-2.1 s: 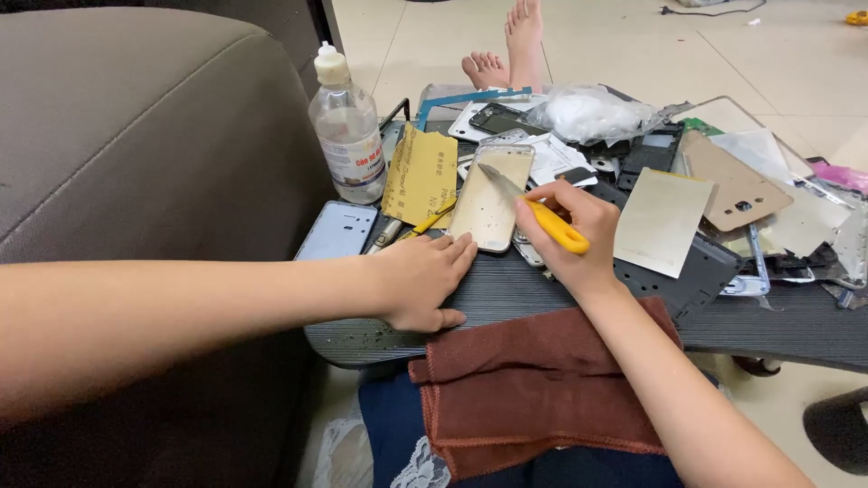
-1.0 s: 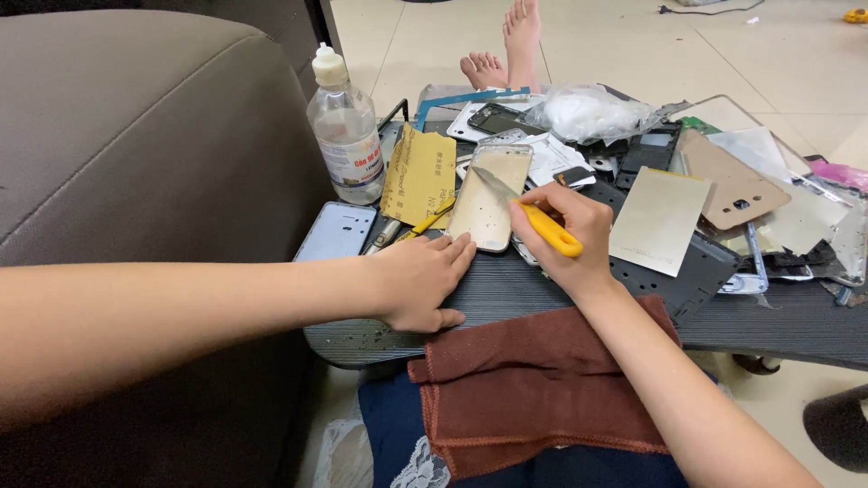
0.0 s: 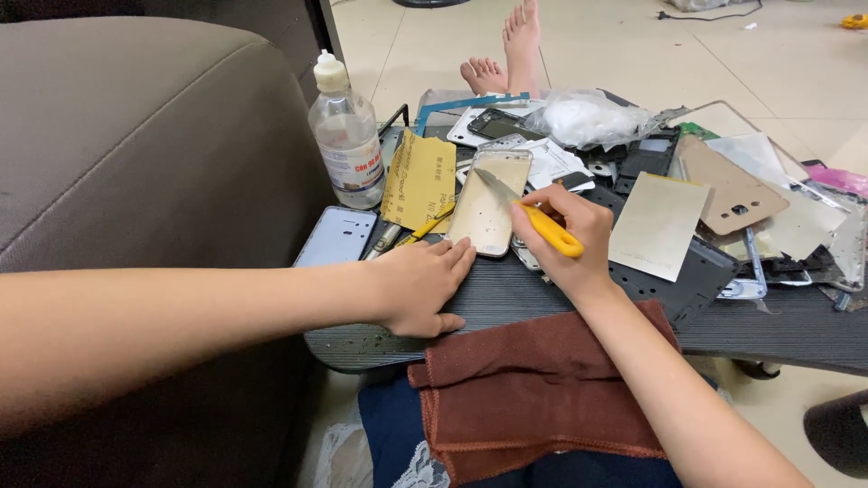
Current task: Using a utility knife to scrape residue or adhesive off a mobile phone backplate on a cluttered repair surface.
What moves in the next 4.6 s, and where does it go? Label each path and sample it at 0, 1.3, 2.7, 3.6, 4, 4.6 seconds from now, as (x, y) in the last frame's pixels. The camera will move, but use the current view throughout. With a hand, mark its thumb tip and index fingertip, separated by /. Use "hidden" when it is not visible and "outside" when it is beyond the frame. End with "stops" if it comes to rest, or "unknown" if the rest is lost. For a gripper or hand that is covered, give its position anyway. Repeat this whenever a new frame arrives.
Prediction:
left hand: (458, 323)/(467, 249) (431, 316)/(436, 264) (455, 302)/(462, 250) (453, 308)/(464, 248) (458, 309)/(466, 250) (462, 317)/(471, 249)

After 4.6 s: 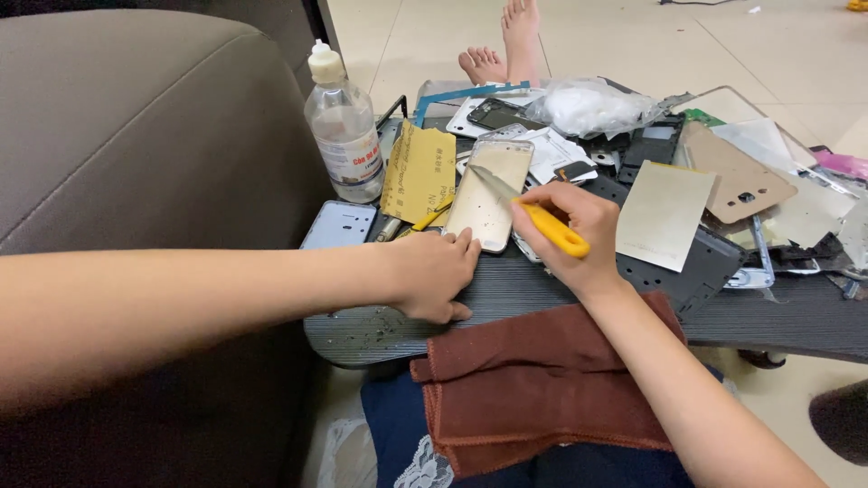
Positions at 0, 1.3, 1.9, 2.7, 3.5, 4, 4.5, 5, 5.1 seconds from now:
left hand: (463, 313)/(471, 243) (462, 316)/(470, 247) (431, 289)/(433, 241) (428, 302)/(431, 246) (477, 320)/(475, 248) (476, 322)/(476, 248) (466, 319)/(469, 252) (445, 316)/(404, 290) (465, 315)/(433, 281)

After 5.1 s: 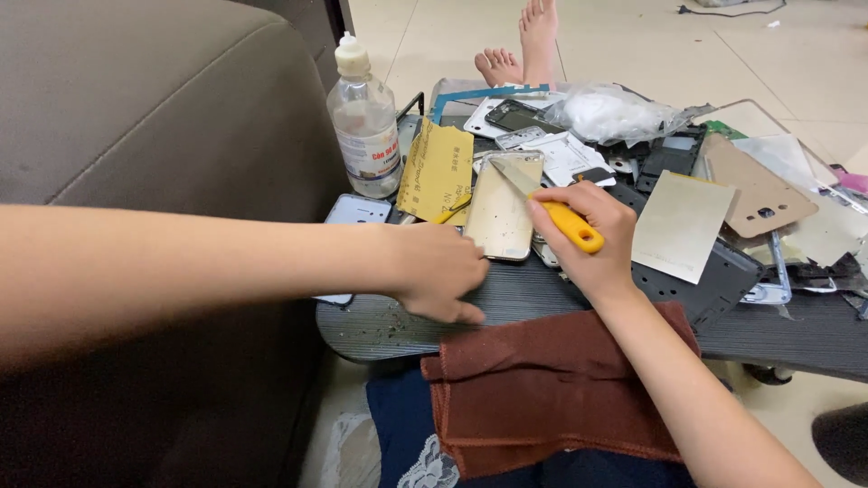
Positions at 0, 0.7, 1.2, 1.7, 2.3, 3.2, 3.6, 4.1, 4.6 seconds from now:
left hand: (481, 317)/(448, 281) (484, 327)/(487, 256) (460, 318)/(465, 255) (454, 335)/(455, 272) (474, 315)/(475, 256) (461, 336)/(461, 272) (494, 323)/(494, 262) (468, 326)/(465, 262) (483, 330)/(487, 262)

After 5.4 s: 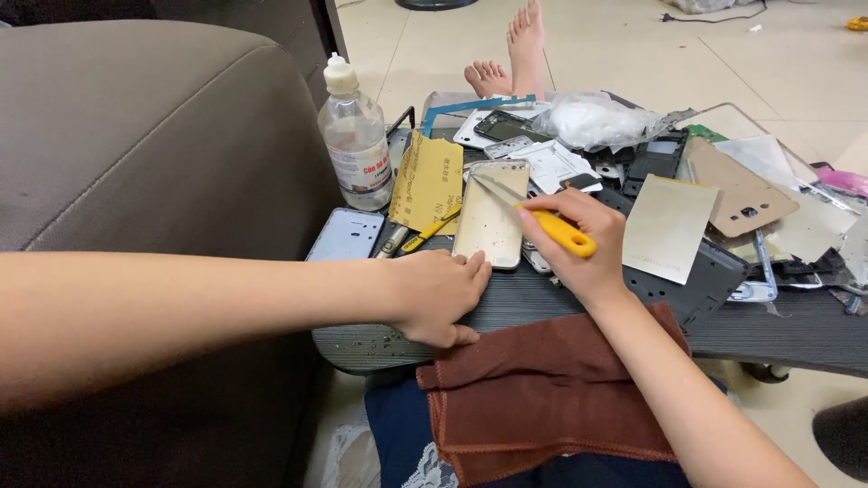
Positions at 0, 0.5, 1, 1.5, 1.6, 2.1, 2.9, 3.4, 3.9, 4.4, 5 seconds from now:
left hand: (473, 337)/(479, 266) (473, 336)/(479, 268) (470, 337)/(478, 268) (432, 335)/(437, 270) (437, 338)/(442, 274) (436, 335)/(442, 272) (447, 332)/(454, 266) (447, 339)/(455, 271) (456, 335)/(461, 273) (461, 336)/(471, 265) (458, 340)/(467, 274)

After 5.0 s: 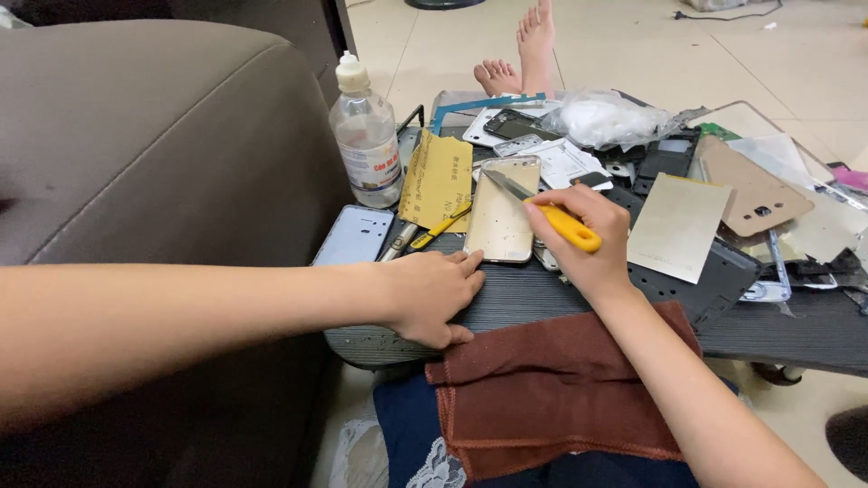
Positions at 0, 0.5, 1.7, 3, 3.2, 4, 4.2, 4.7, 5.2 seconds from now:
left hand: (465, 336)/(475, 270) (466, 333)/(478, 263) (459, 309)/(472, 241) (474, 323)/(469, 265) (478, 318)/(475, 262) (444, 308)/(435, 259) (460, 300)/(449, 251) (481, 300)/(471, 255) (480, 326)/(472, 273)

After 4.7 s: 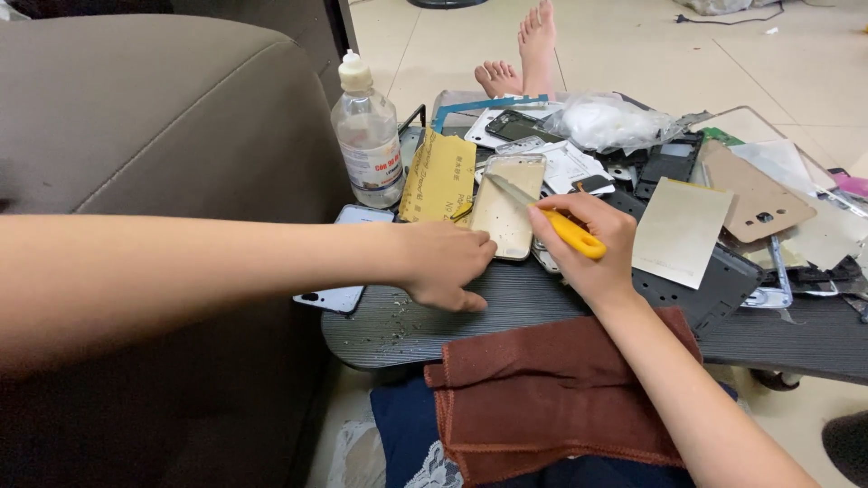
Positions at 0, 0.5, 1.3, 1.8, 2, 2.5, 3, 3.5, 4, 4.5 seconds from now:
left hand: (483, 303)/(473, 259) (481, 329)/(474, 276) (416, 325)/(406, 275) (406, 325)/(395, 270) (404, 322)/(394, 267) (480, 308)/(460, 275) (499, 289)/(472, 265) (498, 290)/(473, 264) (479, 322)/(481, 274) (485, 325)/(504, 259)

